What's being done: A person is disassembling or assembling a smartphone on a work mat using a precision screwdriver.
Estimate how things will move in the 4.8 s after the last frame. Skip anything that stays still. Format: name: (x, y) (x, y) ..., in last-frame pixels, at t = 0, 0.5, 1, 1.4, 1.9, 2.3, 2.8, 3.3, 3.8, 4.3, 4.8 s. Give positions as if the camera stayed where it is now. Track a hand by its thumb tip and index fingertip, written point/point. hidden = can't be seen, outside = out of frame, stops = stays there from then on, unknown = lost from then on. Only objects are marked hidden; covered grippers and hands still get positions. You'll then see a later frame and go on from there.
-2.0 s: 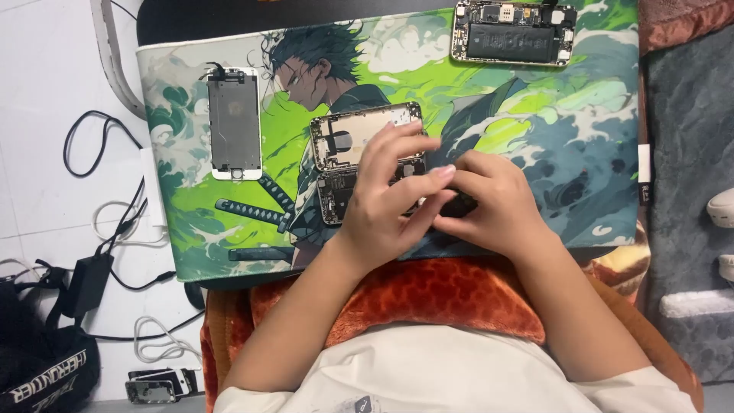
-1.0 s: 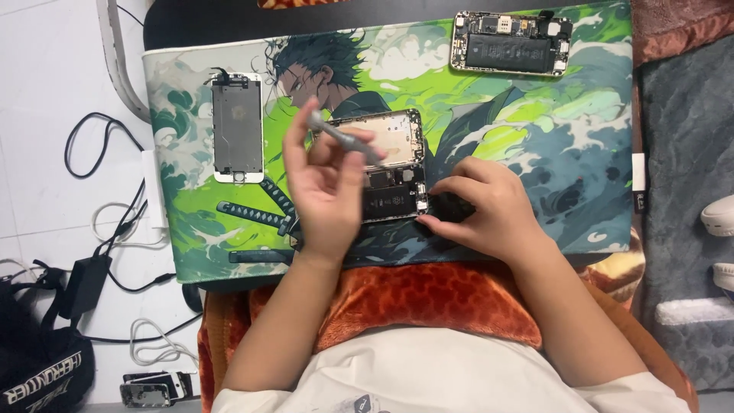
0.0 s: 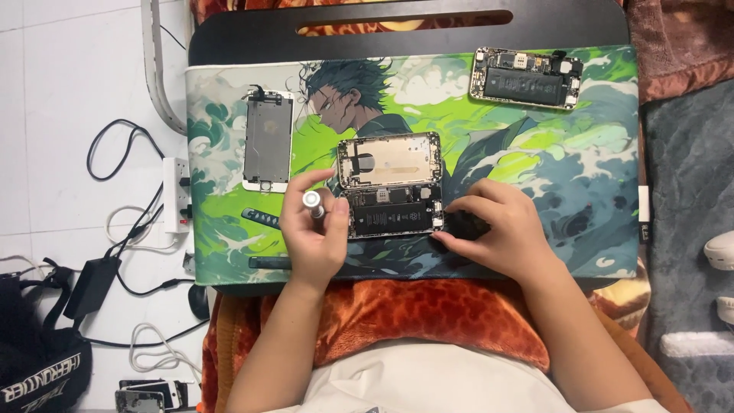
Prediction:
grey precision screwdriver: (314, 205) (312, 203) (308, 209) (310, 211) (303, 221) (305, 216) (303, 218) (305, 229) (303, 222) (299, 231) (299, 229)
left hand: (345, 201)/(337, 175) (326, 206)/(334, 178) (303, 214)/(338, 197) (301, 212)/(337, 224) (330, 204)/(326, 241) (322, 216)/(318, 237) (303, 215)/(317, 238) (332, 207)/(320, 248) (275, 224)/(314, 242) (333, 196)/(312, 248) (333, 196)/(312, 247)

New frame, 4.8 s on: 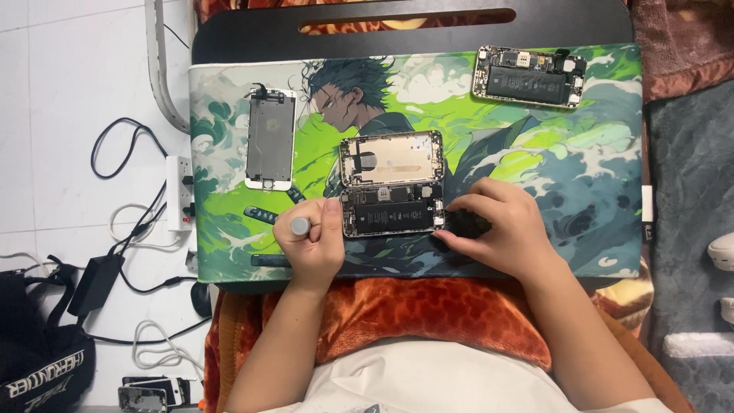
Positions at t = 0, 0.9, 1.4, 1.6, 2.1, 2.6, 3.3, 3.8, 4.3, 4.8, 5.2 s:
grey precision screwdriver: (300, 227) (292, 229) (291, 214) (304, 195) (307, 199) (348, 189) hidden hidden (385, 189) (386, 188) (395, 182)
left hand: (334, 195)/(314, 246) (310, 202)/(317, 241) (314, 209)/(321, 228) (309, 201)/(325, 193) (314, 201)/(295, 177) (354, 197)/(325, 166) (396, 195)/(401, 171) (385, 217)/(407, 185) (393, 200)/(366, 166) (399, 194)/(372, 167) (403, 189)/(390, 158)
right hand: (438, 228)/(448, 210) (583, 371)/(464, 308) unknown

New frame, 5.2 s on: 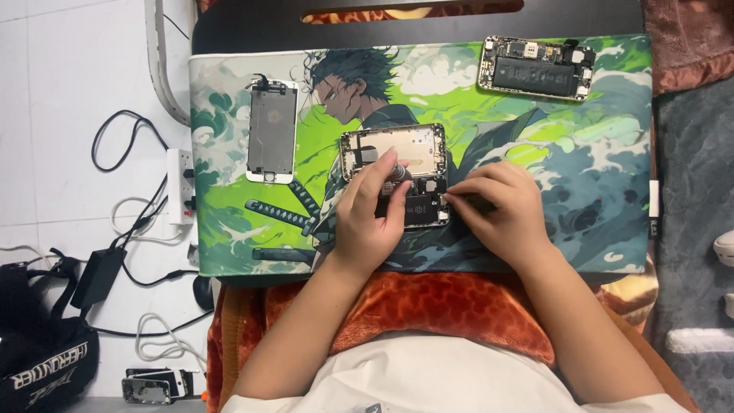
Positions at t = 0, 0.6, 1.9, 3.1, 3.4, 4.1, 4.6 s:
grey precision screwdriver: (399, 176) hidden (410, 187) hidden hidden (415, 185) (410, 191)
left hand: (407, 183)/(394, 151) (417, 195)/(432, 169) (417, 195)/(394, 165) (413, 224)/(450, 198) (419, 233)/(457, 216) (418, 195)/(400, 162) (418, 200)/(387, 171)
right hand: (450, 190)/(452, 190) (451, 191)/(450, 191) (447, 195)/(449, 199) (460, 184)/(459, 193) (492, 181)/(478, 195) (451, 193)/(448, 194) (449, 195)/(450, 195)

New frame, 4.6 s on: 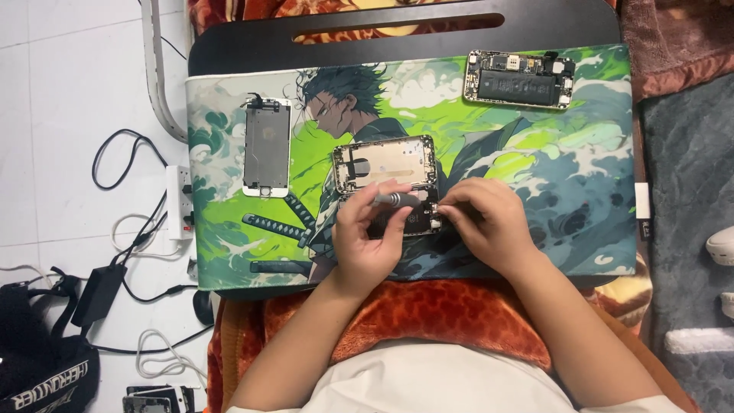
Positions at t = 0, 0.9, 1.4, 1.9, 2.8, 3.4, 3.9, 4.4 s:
grey precision screwdriver: (401, 200) (412, 204) (421, 207) hidden hidden (415, 207) (411, 204) (409, 210)
left hand: (410, 208)/(377, 182) (418, 211)/(404, 187) (427, 214)/(430, 193) (429, 215)/(438, 198) (429, 229)/(449, 207) (422, 214)/(398, 185) (417, 211)/(391, 184) (415, 217)/(394, 194)
right hand: (441, 202)/(441, 203) (466, 183)/(461, 197) (454, 192)/(457, 193) (447, 200)/(450, 202) (447, 200)/(447, 201) (441, 204)/(441, 207) (448, 198)/(446, 204) (448, 199)/(451, 198)

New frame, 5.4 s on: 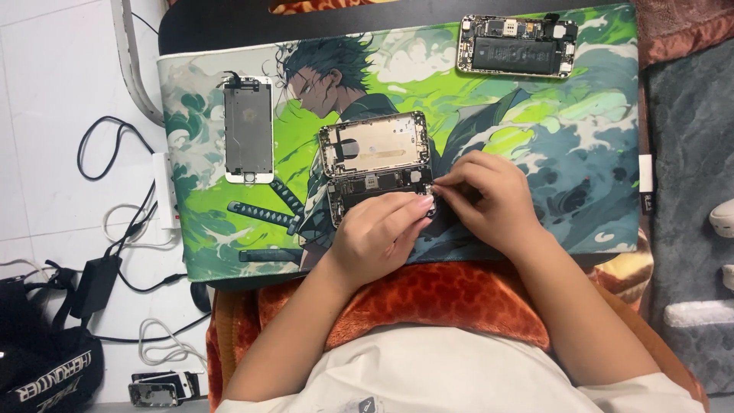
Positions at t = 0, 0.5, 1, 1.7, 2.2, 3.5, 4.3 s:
grey precision screwdriver: hidden hidden hidden (428, 221) hidden hidden (418, 205)
left hand: (428, 216)/(435, 199) (428, 218)/(435, 201) (429, 217)/(440, 204) (419, 248)/(451, 236) (425, 221)/(433, 205) (408, 245)/(433, 226) (428, 213)/(407, 195)
right hand: (437, 185)/(442, 184) (437, 184)/(438, 186) (437, 184)/(439, 186) (437, 184)/(440, 187) (440, 187)/(442, 187) (437, 192)/(441, 196) (433, 197)/(439, 203)

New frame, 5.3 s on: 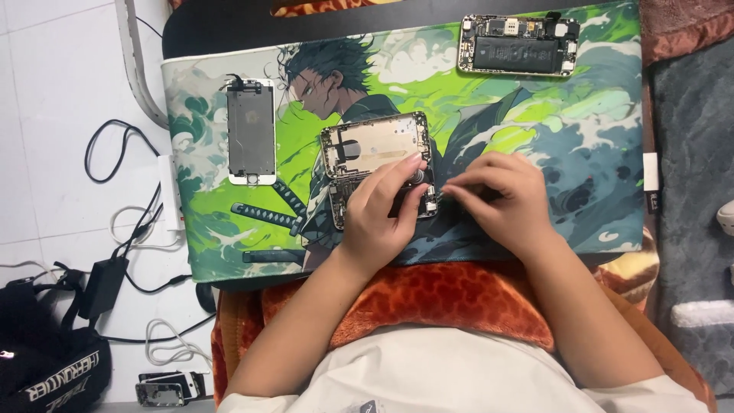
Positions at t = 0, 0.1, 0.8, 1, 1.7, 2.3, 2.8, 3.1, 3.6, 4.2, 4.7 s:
left hand: (426, 185)/(422, 155) (426, 186)/(422, 156) (423, 227)/(462, 204) (417, 215)/(448, 189) (436, 188)/(444, 159) (427, 196)/(445, 175) (430, 189)/(427, 164) (430, 188)/(430, 165) (420, 207)/(446, 185) (424, 188)/(420, 158) (412, 182)/(392, 153)
right hand: (446, 184)/(449, 182) (441, 192)/(445, 192) (448, 194)/(454, 199) (446, 195)/(452, 199) (440, 195)/(446, 198) (440, 194)/(446, 198) (439, 186)/(444, 192) (438, 186)/(445, 192) (443, 188)/(449, 195) (439, 185)/(445, 189) (453, 172)/(447, 172)

